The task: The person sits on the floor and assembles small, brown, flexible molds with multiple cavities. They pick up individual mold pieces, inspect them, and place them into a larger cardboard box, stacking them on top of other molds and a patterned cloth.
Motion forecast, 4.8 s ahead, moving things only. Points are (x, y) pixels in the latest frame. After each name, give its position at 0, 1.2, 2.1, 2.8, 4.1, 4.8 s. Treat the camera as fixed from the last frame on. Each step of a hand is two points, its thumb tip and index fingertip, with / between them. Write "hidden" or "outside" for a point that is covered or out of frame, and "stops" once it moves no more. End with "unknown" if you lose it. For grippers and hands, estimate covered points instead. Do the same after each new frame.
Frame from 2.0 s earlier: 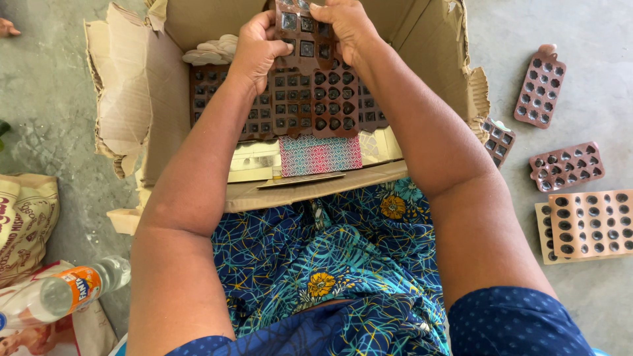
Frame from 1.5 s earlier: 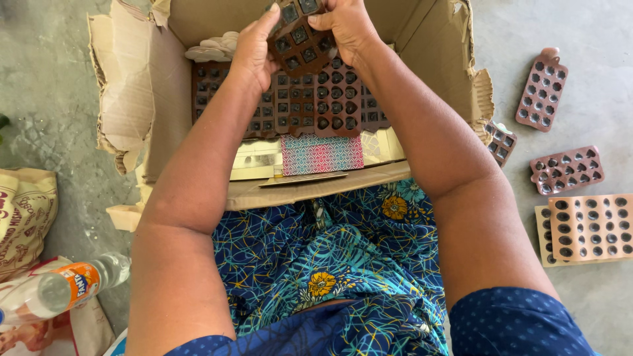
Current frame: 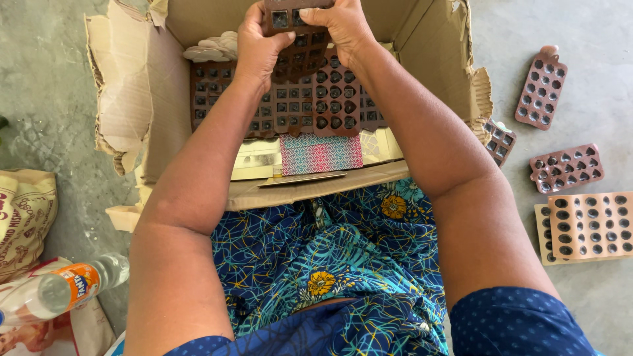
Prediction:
brown square-cavity silicone mold: (298, 38) (357, 84) (376, 92) (375, 91) (383, 103) (383, 103)
left hand: (294, 33)/(282, 6) (303, 36)/(296, 27) (271, 20)/(271, 20) (285, 35)/(284, 31) (288, 40)/(287, 36) (291, 47)/(287, 42)
right hand: (303, 13)/(309, 2) (369, 54)/(365, 46) (388, 66)/(397, 57) (383, 88)/(387, 82) (362, 96)/(370, 81) (346, 85)/(356, 76)

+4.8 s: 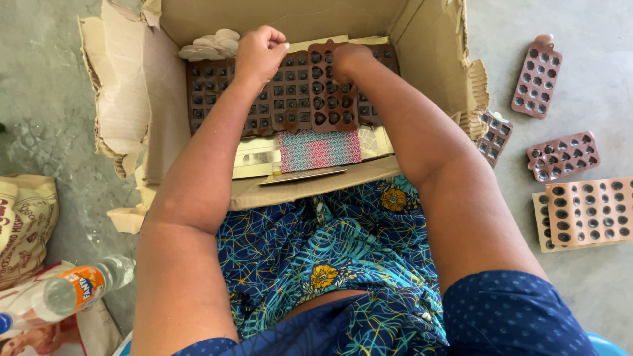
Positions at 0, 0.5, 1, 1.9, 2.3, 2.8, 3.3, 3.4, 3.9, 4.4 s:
brown square-cavity silicone mold: (493, 137) (493, 137) (493, 137) (487, 136) (526, 33) (272, 8) (293, 44) (294, 47) (295, 60) (301, 58)
left hand: (286, 45)/(282, 40) (312, 60)/(310, 53) (315, 68)/(311, 61) (314, 65)/(310, 59) (313, 53)/(311, 51) outside (275, 10)/(277, 10) (278, 12)/(279, 11) (287, 24)/(288, 23) (280, 21)/(284, 20)
right hand: (340, 81)/(350, 72) (329, 52)/(332, 24) (526, 62)/(532, 74) (506, 138)/(514, 138) (552, 10)/(566, 23) outside (299, 46)/(292, 28) (297, 37)/(291, 22) (302, 31)/(298, 22) (308, 22)/(304, 16)

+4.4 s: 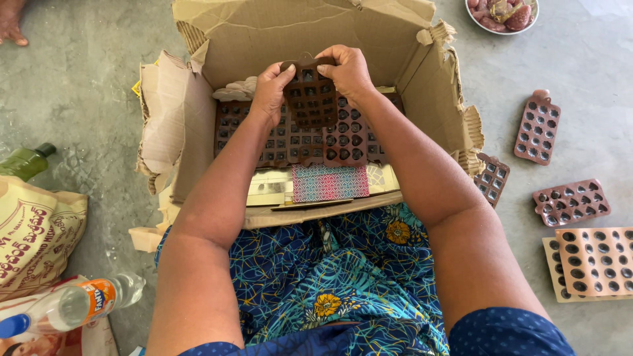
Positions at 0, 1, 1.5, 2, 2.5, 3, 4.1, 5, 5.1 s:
brown square-cavity silicone mold: (311, 95) (302, 90) (303, 94) (304, 96) (311, 98) (301, 100) (301, 108) (301, 93) (299, 90)
left hand: (294, 65)/(298, 64) (285, 59)/(289, 59) (286, 60)/(290, 62) (289, 62)/(291, 65) (305, 73)/(301, 66) (300, 76)/(294, 74) (301, 72)/(301, 71) (288, 62)/(286, 62) (287, 62)/(284, 61)
right hand: (318, 66)/(315, 61) (321, 72)/(313, 54) (320, 73)/(310, 61) (313, 75)/(311, 60) (315, 71)/(315, 59) (305, 77)/(312, 69) (310, 87)/(304, 69) (310, 69)/(308, 72) (309, 70)/(305, 75)

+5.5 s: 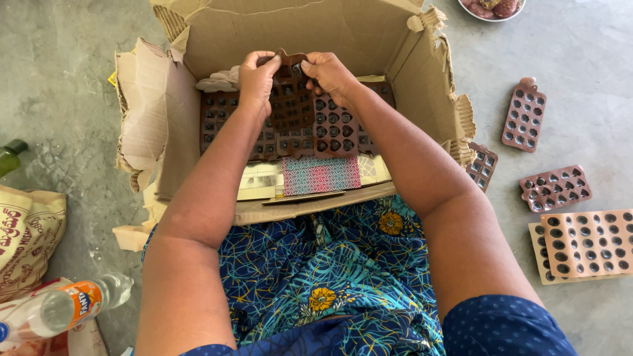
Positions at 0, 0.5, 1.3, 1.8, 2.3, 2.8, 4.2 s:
brown square-cavity silicone mold: (291, 93) (294, 97) (294, 98) (291, 89) (291, 92) (307, 73) (295, 91)
left hand: (282, 55)/(277, 53) (296, 67)/(288, 63) (289, 63)/(281, 63) (281, 58)/(274, 60) (286, 60)/(281, 60) (288, 59)/(287, 53) (287, 60)/(287, 59)
right hand: (301, 62)/(294, 70) (304, 60)/(297, 64) (295, 66)/(291, 57) (315, 49)/(301, 48) (297, 60)/(299, 56) (314, 39)/(319, 46) (294, 70)/(306, 60)

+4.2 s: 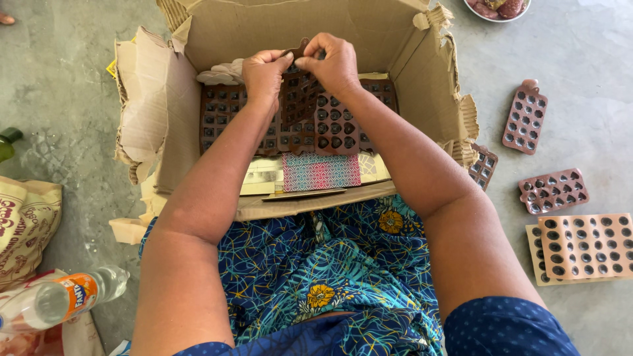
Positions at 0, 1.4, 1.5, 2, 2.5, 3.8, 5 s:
brown square-cavity silicone mold: (299, 85) (289, 66) (286, 61) (294, 68) (294, 72) (302, 61) (297, 67)
small dark chocolate pieces: hidden (308, 68) (311, 81) (321, 101) (322, 99) (323, 127) (323, 127)
left hand: (291, 54)/(291, 53) (275, 43)/(274, 45) (273, 42)/(273, 44) (278, 42)/(279, 42) (282, 46)/(282, 48) (280, 44)/(282, 42) (270, 41)/(275, 46)
right hand: (298, 64)/(310, 54) (301, 82)/(300, 69) (308, 96)/(304, 83) (339, 115)/(326, 112) (332, 107)/(327, 102) (313, 43)/(310, 42) (311, 45)/(305, 36)

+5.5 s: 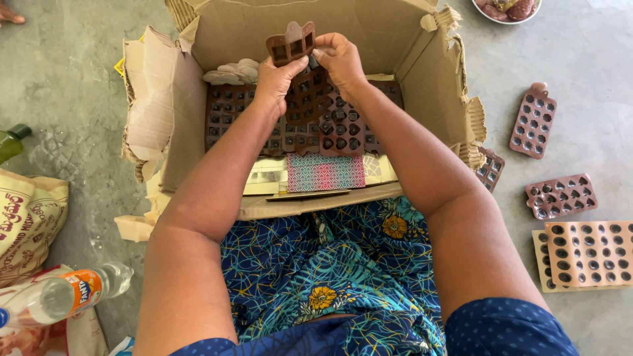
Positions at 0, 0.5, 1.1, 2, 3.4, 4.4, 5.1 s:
brown square-cavity silicone mold: (301, 75) (295, 79) (287, 78) (298, 78) (293, 83) (293, 70) (296, 80)
left hand: (306, 60)/(298, 53) (300, 59)/(292, 53) (293, 63)/(285, 55) (290, 61)/(286, 59) (289, 65)/(286, 61) (286, 60)/(280, 57) (289, 64)/(287, 62)
right hand: (314, 51)/(315, 42) (305, 68)/(306, 54) (331, 102)/(327, 101) (322, 79)/(315, 70) (296, 90)/(294, 70) (328, 111)/(326, 102) (335, 108)/(329, 107)

